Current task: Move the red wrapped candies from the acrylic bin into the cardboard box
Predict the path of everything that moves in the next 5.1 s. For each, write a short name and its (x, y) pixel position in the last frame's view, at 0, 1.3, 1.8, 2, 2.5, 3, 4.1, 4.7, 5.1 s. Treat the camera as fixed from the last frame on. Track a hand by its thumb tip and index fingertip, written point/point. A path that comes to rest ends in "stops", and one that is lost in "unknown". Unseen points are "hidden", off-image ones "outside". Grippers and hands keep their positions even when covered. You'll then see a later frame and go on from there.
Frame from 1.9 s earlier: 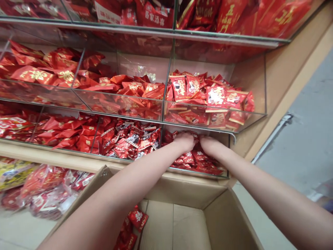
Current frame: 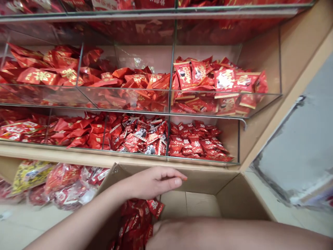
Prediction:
red wrapped candy: hidden (183, 162) (180, 160) (180, 164) (177, 153) (190, 148) hidden hidden hidden
left hand: (181, 182)/(188, 181) (179, 154)/(182, 149) (187, 168)/(184, 149) (186, 165)/(185, 156) (179, 155)/(171, 147) (175, 157)/(173, 156) (175, 165)/(174, 167) stops

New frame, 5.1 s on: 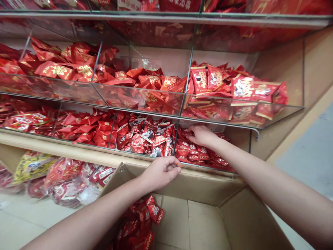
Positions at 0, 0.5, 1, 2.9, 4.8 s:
left hand: (182, 170)/(182, 171) (183, 169)/(182, 171) (185, 160)/(190, 160) (206, 140)/(200, 135) (210, 139)/(209, 130)
right hand: (186, 136)/(188, 132) (180, 137)/(179, 135) (191, 136)/(187, 130) (210, 137)/(203, 130) (213, 130)/(208, 125)

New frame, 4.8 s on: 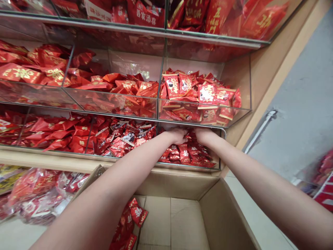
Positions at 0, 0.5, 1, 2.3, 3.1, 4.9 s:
left hand: (189, 141)/(189, 132) (183, 148)/(183, 149) (188, 162)/(184, 153) (185, 148)/(182, 148) (181, 143)/(178, 143) unknown
right hand: (192, 132)/(188, 127) (198, 155)/(194, 155) (196, 147)/(195, 148) unknown

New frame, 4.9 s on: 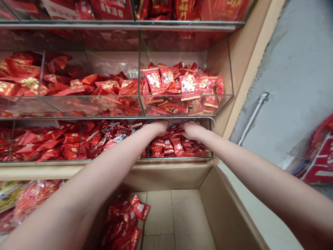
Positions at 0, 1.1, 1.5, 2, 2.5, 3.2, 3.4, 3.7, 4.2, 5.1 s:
red wrapped candy: hidden hidden hidden hidden hidden hidden hidden (179, 141) (177, 129) (163, 137)
right hand: (181, 132)/(180, 130) (183, 128)/(182, 128) (186, 128)/(185, 128) (188, 145)/(185, 143) (168, 136)/(167, 132) (177, 151)/(178, 146) (176, 150)/(178, 144) (176, 146)/(179, 141) (173, 132)/(177, 133) (173, 144)/(170, 142)

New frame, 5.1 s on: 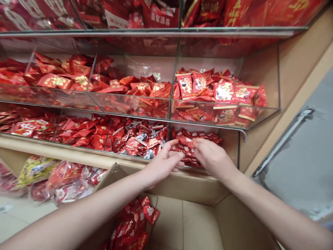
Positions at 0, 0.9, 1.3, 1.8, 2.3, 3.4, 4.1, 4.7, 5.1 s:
left hand: (185, 157)/(181, 146) (184, 177)/(187, 176) (183, 177)/(187, 176) (183, 178)/(187, 178) (183, 179)/(188, 180) (182, 180)/(188, 180) stops
right hand: (196, 151)/(192, 148) (178, 135)/(175, 130) (181, 136)/(177, 130) (203, 154)/(201, 152) (180, 135)/(177, 131) (184, 139)/(181, 127) (181, 139)/(178, 137) (202, 132)/(198, 126) (209, 138)/(208, 137)

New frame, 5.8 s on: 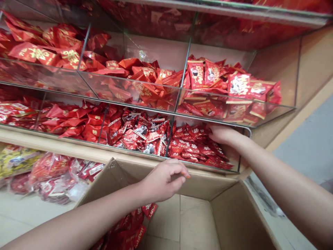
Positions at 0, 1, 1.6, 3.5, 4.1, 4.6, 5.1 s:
left hand: (184, 179)/(191, 180) (184, 179)/(191, 181) (184, 180)/(191, 181) outside (210, 158)/(211, 158) (193, 133)/(190, 129) (199, 144)/(198, 138)
right hand: (209, 133)/(205, 130) (182, 132)/(181, 133) (186, 148)/(179, 142) outside (231, 158)/(227, 160) (223, 147)/(221, 150) (219, 153)/(219, 156)

